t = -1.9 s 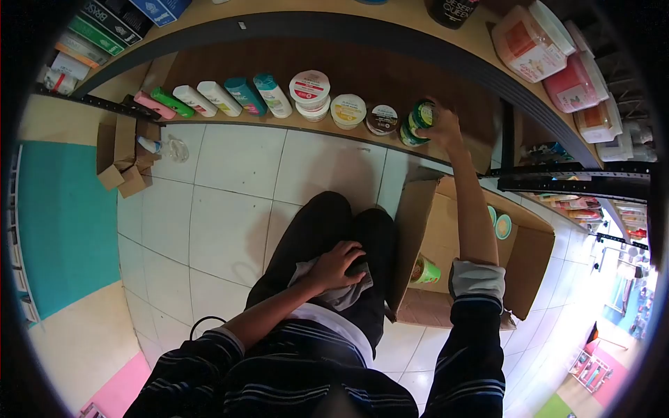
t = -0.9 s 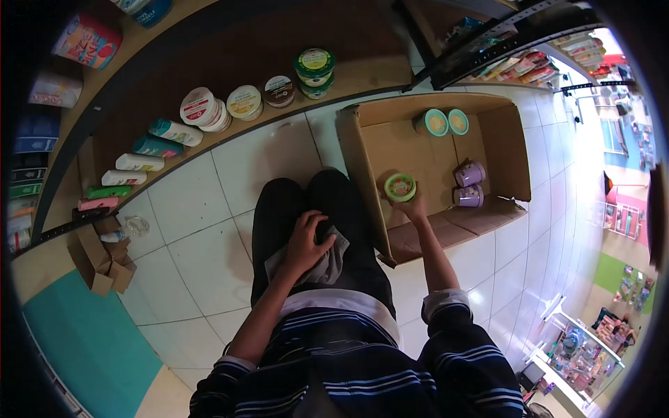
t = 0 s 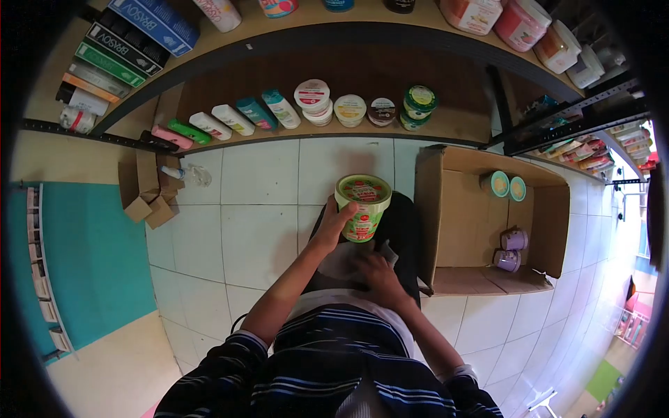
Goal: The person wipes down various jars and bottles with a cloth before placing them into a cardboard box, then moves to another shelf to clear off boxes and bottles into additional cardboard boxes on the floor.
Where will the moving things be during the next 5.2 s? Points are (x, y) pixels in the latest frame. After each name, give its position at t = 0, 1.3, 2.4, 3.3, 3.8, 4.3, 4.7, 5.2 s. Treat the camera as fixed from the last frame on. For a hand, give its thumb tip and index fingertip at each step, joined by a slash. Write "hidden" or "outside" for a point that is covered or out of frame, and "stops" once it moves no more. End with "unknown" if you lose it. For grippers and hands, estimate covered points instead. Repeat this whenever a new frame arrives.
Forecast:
light green tub: (362, 207) (362, 252) (367, 230) (459, 159) (443, 116) stops
teal tub with orange label: (495, 184) (495, 184) (495, 184) (495, 184) (495, 184) (495, 184) (500, 179) (474, 207)
gray cloth: (350, 268) (389, 226) (400, 231) (379, 260) (382, 257) (385, 261) (381, 258) (393, 253)
left hand: (355, 204)/(360, 191) (380, 254)/(373, 231) (377, 232)/(371, 216) (384, 250)/(384, 233) (385, 250)/(389, 232) (387, 251)/(391, 234) (386, 250)/(389, 233) (424, 207)/(424, 198)
right hand: (362, 285)/(357, 256) (395, 261)/(391, 270) (404, 264)/(399, 267) (462, 176)/(470, 138) (446, 132)/(446, 106) (512, 169)/(530, 177) (489, 175)/(510, 179) (494, 224)/(493, 175)

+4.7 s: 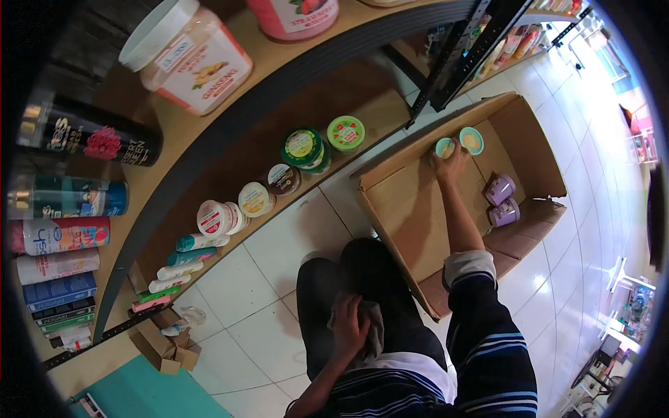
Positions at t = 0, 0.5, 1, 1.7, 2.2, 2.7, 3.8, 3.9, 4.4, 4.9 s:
teal tub with orange label: (445, 149) (406, 277) (270, 337) (315, 369) (328, 363) (332, 364) (369, 323) (376, 312) (383, 102) (389, 103)
gray cloth: (365, 327) (356, 346) (351, 332) (314, 364) (319, 360) (335, 357) (365, 362) (365, 362) (373, 340) (373, 336)
left hand: (366, 314)/(360, 298) (358, 296)/(360, 270) (224, 341)/(272, 312) (317, 389)/(305, 339) (322, 381)/(322, 332) (306, 373)/(336, 339) (376, 343)/(364, 307) (375, 325)/(367, 293) (365, 306)/(363, 298) (366, 304)/(363, 295)
right hand: (432, 154)/(455, 140) (439, 288)/(414, 218) (350, 370)/(340, 352) (328, 380)/(324, 371) (338, 371)/(324, 356) (351, 367)/(339, 358) (388, 347)/(355, 308) (395, 330)/(361, 293) (394, 114)/(377, 83) (402, 117)/(392, 89)

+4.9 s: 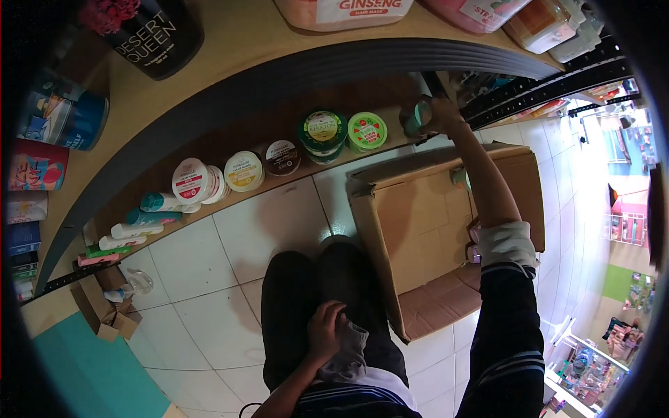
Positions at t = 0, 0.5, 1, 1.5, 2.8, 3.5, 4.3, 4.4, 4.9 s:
teal tub with orange label: (460, 178) (460, 178) (460, 178) (471, 173) (275, 345) (292, 371) (299, 366) (300, 366) (290, 354)
gray cloth: (346, 350) (347, 350) (345, 352) (339, 351) (332, 349) outside outside outside (319, 403)
left hand: (343, 315)/(343, 306) (342, 315)/(342, 305) (340, 318)/(341, 306) (329, 322)/(333, 310) (295, 368)/(241, 357) (302, 384)/(269, 380) unknown
right hand: (426, 135)/(425, 104) (431, 136)/(417, 100) (414, 154)/(430, 114) (456, 176)/(482, 162) (334, 363)/(329, 356) (313, 414)/(323, 392) outside/(338, 407) outside/(330, 416) outside/(318, 403)

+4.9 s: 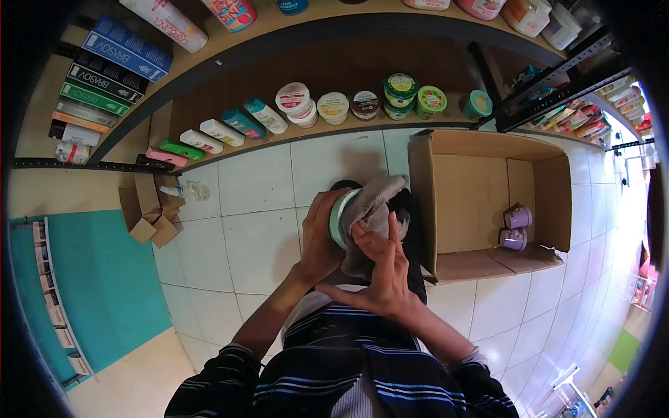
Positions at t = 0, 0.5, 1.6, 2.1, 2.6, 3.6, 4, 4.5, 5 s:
teal tub with orange label: (345, 218) (349, 207) (354, 214) (335, 194) (394, 194) (484, 99) (485, 95) (490, 93) (490, 93)
purple tub: (513, 239) (513, 239) (513, 239) (513, 239) (513, 239) (513, 239) (513, 239) (514, 234) (494, 225)
gray cloth: (372, 218) (371, 225) (387, 199) (358, 253) (365, 258) (360, 243) (363, 246) (358, 250) (364, 252)
left hand: (358, 227)/(347, 192) (359, 215)/(338, 178) (372, 224)/(359, 184) (350, 219)/(331, 176) (407, 221)/(384, 172) (370, 239)/(372, 222) stops
right hand: (322, 288)/(367, 232) (351, 262)/(392, 212) (361, 227)/(384, 216) (367, 287)/(364, 271) (397, 200)/(395, 167) (496, 105)/(486, 80) (485, 95)/(497, 78) (509, 232)/(530, 236) (485, 232)/(510, 227)

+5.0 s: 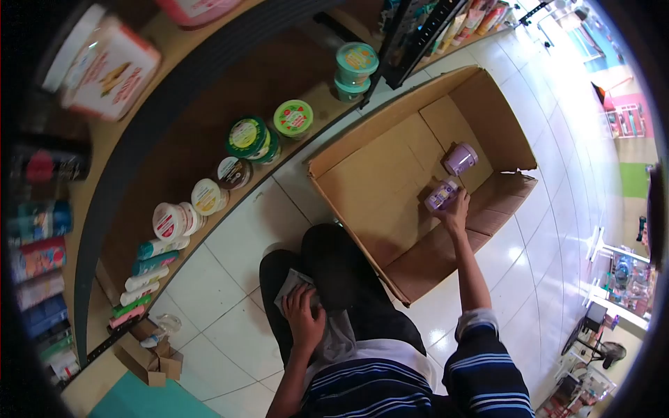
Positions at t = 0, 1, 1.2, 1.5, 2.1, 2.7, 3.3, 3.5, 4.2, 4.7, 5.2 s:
purple tub: (442, 195) (228, 369) (251, 370) (272, 375) (270, 359) (269, 345) (328, 133) (313, 87) (321, 91) (319, 94) (312, 98)
gray cloth: (322, 319) (307, 310) (322, 361) (240, 386) (268, 373) (324, 349) (345, 334) (344, 331) (343, 332) stops
left hand: (320, 306)/(313, 291) (260, 393)/(205, 373) (276, 391)/(221, 375) (298, 387)/(243, 375) (315, 365)/(275, 347) (293, 369)/(255, 344) (331, 310)/(314, 293) (329, 307)/(313, 292) (329, 306)/(315, 289) stops
right hand: (436, 211)/(460, 189) (327, 340)/(326, 328) (323, 358)/(315, 351) outside/(269, 414) (315, 405)/(287, 398) (332, 376)/(324, 348) (341, 159)/(304, 105) (327, 104)/(291, 69) (333, 107)/(307, 82) (330, 108)/(306, 84) (310, 111)/(299, 83)

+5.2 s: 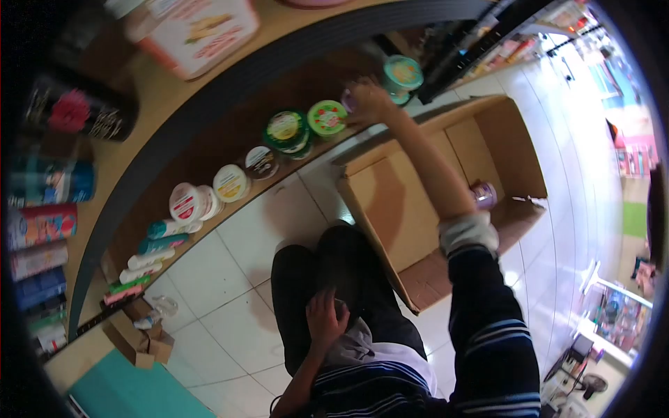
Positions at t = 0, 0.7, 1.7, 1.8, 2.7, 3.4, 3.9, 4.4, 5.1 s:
purple tub: (483, 195) (484, 197) (266, 315) (263, 321) (310, 353) (310, 334) (354, 283) (359, 88) (356, 90)
gray cloth: (348, 339) (342, 345) (332, 338) (340, 333) (337, 320) (344, 336) (344, 336) (342, 324) (342, 324)
left hand: (344, 307)/(335, 289) (339, 307)/(329, 289) (297, 336)/(280, 318) (297, 347)/(273, 325) (334, 377)/(290, 358) (325, 372)/(316, 339) (358, 334)/(328, 294) (337, 308)/(326, 293) (335, 307)/(325, 294)
right hand: (350, 115)/(344, 85) (467, 186)/(474, 193) (333, 357)/(327, 329) (334, 351)/(328, 331) (334, 378)/(326, 354) (354, 355)/(347, 326) (379, 303)/(339, 271) (375, 102)/(355, 69) (371, 104)/(350, 68)

